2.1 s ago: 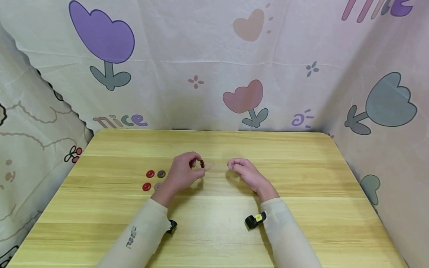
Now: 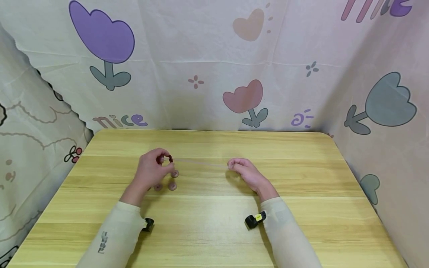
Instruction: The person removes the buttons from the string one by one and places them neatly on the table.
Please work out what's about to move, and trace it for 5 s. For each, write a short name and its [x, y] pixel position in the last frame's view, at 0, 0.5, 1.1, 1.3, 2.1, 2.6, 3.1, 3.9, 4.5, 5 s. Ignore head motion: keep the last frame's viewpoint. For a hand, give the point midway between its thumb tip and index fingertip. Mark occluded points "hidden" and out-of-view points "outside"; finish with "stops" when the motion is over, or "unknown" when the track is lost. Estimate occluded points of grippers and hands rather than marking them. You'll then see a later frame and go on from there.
dark red button: [170, 159] [166, 159] [160, 159] [158, 159] [150, 162] [147, 162] [159, 176] [167, 198] stops
thin clear string: [201, 163] [199, 163] [197, 164] [196, 164] [193, 165] [231, 174] stops
left hand: [165, 162] [159, 162] [153, 162] [151, 163] [144, 165] [142, 166] [153, 182] [161, 201] [163, 204] [163, 205]

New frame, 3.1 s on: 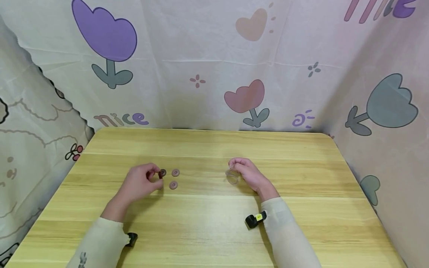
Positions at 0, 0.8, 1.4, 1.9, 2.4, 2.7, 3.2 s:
dark red button: [160, 175] [168, 196] [169, 198] stops
left hand: [154, 180] [162, 200] [164, 202] [164, 203] [164, 204] [165, 204] [160, 193]

